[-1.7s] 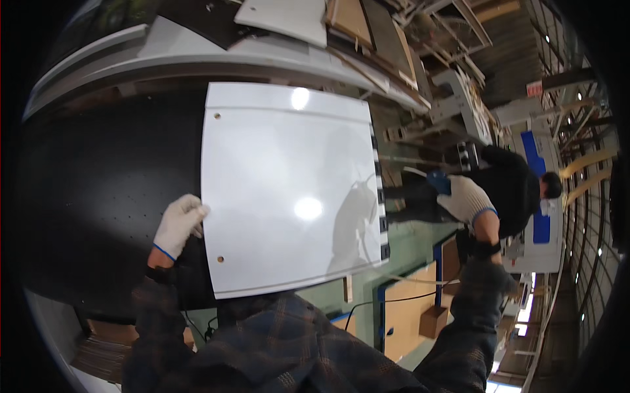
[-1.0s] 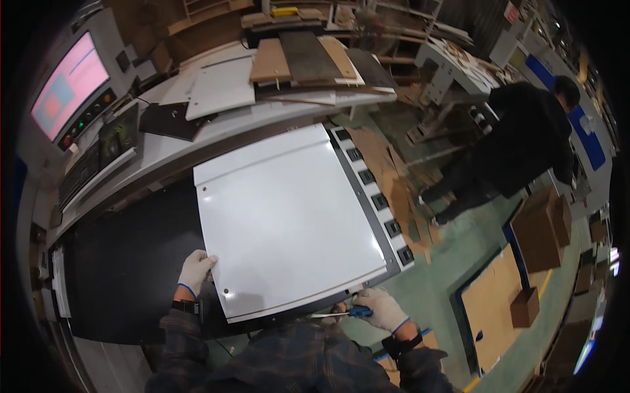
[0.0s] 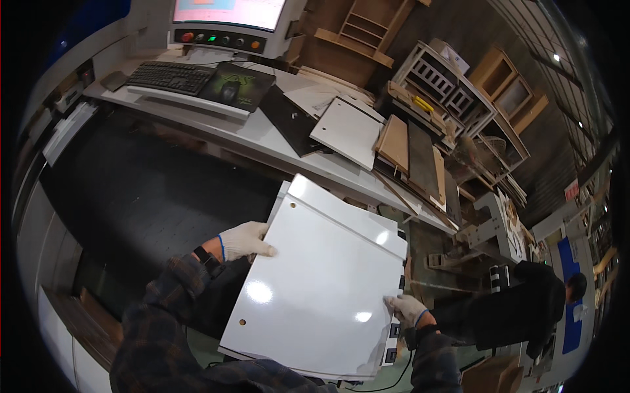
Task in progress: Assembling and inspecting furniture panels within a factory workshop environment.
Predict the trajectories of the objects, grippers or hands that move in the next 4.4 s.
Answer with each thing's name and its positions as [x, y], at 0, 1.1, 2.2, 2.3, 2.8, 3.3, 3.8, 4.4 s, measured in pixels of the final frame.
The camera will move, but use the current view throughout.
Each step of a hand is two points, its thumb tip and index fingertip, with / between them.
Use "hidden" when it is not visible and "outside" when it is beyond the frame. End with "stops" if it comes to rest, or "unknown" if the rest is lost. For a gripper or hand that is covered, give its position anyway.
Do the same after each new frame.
glossy white door panel: [320, 285] [322, 272] [330, 282] [331, 281] [330, 279] [343, 275] [343, 275] hidden
left hand: [278, 251]/[278, 246] [263, 247]/[265, 243] [229, 325]/[215, 306] [230, 325]/[217, 305] [230, 324]/[222, 307] [212, 307]/[209, 296] [308, 383]/[305, 381] [400, 371]/[397, 371]
right hand: [388, 298]/[392, 307] [406, 291]/[406, 281] [365, 356]/[377, 350] [365, 355]/[377, 350] [367, 354]/[377, 349] [363, 370]/[366, 364] outside outside

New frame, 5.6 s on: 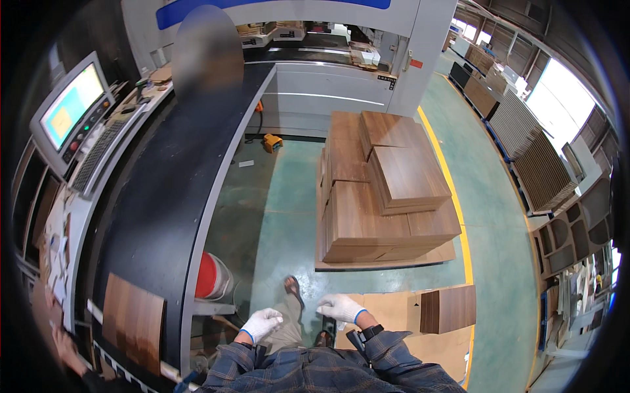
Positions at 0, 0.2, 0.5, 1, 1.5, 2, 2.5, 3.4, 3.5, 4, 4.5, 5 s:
brown woodgrain panel: [394, 130] [394, 130] [394, 130] [392, 131] [392, 139] [363, 126] [307, 88] [255, 68] [254, 69] [240, 61] [231, 59] [229, 58]
brown woodgrain panel: [222, 72] [222, 72] [222, 72] [222, 72] [222, 72] [222, 72] [222, 72] [209, 89] [209, 90] [210, 100] stops
left hand: [281, 319]/[281, 319] [284, 271]/[287, 270] [275, 212]/[279, 213] [312, 171]/[313, 175] [327, 161]/[327, 164] [334, 130]/[337, 133] [260, 74]/[262, 77] [232, 102]/[227, 95] [230, 103]/[226, 96] [237, 112]/[223, 108] [240, 115]/[219, 116] [239, 112]/[219, 113]
right hand: [318, 310]/[320, 306] [307, 281]/[308, 277] [314, 204]/[318, 204] [401, 153]/[408, 154] [405, 155]/[426, 158] [375, 157]/[390, 158] [337, 91]/[337, 97] [272, 65]/[271, 69] [270, 66]/[269, 69] [254, 79]/[253, 70] [236, 77]/[237, 71] [235, 75]/[235, 70]

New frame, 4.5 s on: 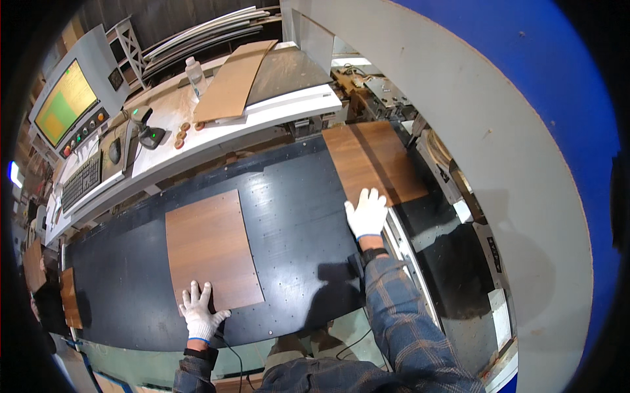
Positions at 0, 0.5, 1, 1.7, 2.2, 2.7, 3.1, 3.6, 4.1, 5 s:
brown woodgrain panel: [374, 165] [373, 158] [377, 165] [374, 158] [357, 160] [320, 171] hidden hidden hidden hidden
brown woodgrain panel: [211, 253] [211, 250] [212, 245] [213, 254] [216, 281] [214, 301] [154, 336] [106, 332] [76, 310] [80, 296]
left hand: [228, 314]/[207, 285] [229, 313]/[207, 284] [225, 303]/[204, 275] [229, 314]/[210, 287] [223, 339]/[197, 328] [205, 355]/[203, 346] [143, 380]/[146, 372] [117, 364]/[120, 358] [86, 338]/[89, 339] [86, 323]/[90, 327]
right hand: [349, 204]/[368, 191] [357, 195]/[369, 183] [354, 190]/[364, 184] [357, 193]/[365, 183] [360, 194]/[369, 180] [244, 264]/[246, 248] [183, 324]/[182, 315] [114, 326]/[113, 317] [84, 309]/[82, 301] [85, 297]/[92, 300]

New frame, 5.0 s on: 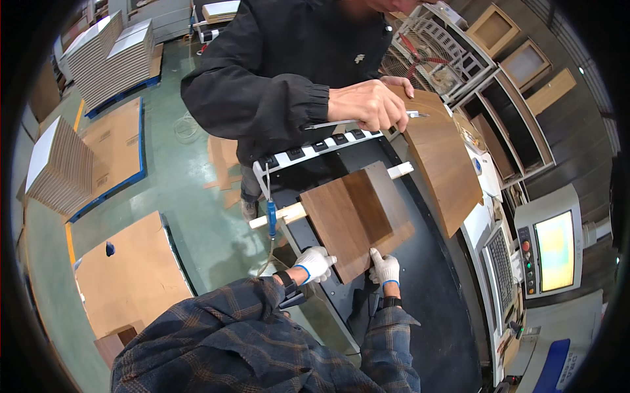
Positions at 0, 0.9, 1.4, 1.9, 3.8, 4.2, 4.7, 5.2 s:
brown woodgrain panel: [356, 218] [356, 221] [356, 216] [363, 215] [354, 199] [358, 196] hidden hidden
left hand: [336, 258]/[330, 264] [329, 274]/[326, 273] [224, 233]/[226, 236] [312, 205]/[320, 205] [383, 230]/[398, 226] [365, 234]/[376, 232] [149, 226]/[148, 229] [123, 198]/[126, 204]
right hand: [371, 248]/[374, 267] [357, 259]/[374, 262] [338, 278]/[358, 281] [341, 282]/[352, 288] [342, 283]/[352, 288] [345, 283]/[354, 287] [257, 272]/[265, 271] [213, 158]/[215, 163]

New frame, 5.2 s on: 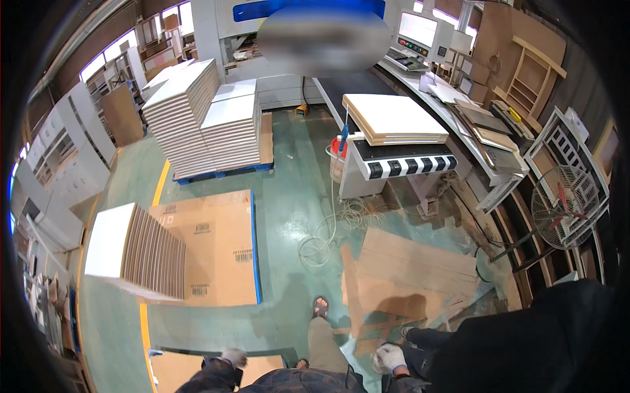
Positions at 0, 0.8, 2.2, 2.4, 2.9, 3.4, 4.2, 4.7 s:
glossy white door panel: [336, 57] [336, 57] [336, 57] [333, 58] [328, 59] [318, 75] [331, 74] [360, 87]
left hand: [247, 356]/[249, 360] [246, 265]/[246, 269] [290, 84]/[291, 88] [294, 81]/[295, 84] [288, 69]/[288, 70] [289, 72]/[292, 77] [309, 67]/[315, 73] [353, 88]/[358, 94]
right hand: [378, 351]/[378, 353] [301, 198]/[304, 201] [314, 66]/[321, 64] [319, 67]/[326, 65] [313, 71]/[321, 67] [309, 84]/[315, 80] [323, 77]/[326, 83] [340, 102]/[347, 110]

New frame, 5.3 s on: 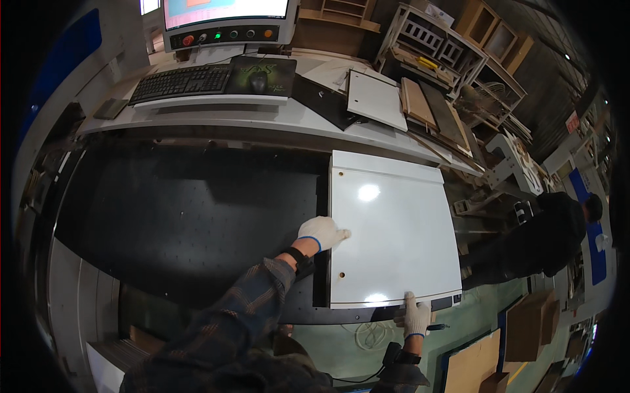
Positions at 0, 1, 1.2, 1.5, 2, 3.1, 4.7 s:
glossy white door panel: outside outside outside outside outside [101, 337] [73, 204]
left hand: [349, 234]/[327, 239] [183, 378]/[189, 382] outside outside outside outside [76, 249]/[72, 234]
right hand: [410, 293]/[406, 303] [176, 336]/[179, 328] [150, 353]/[149, 345] [151, 370]/[145, 367] [166, 370]/[164, 367] [104, 318]/[110, 316] [90, 214]/[92, 197]

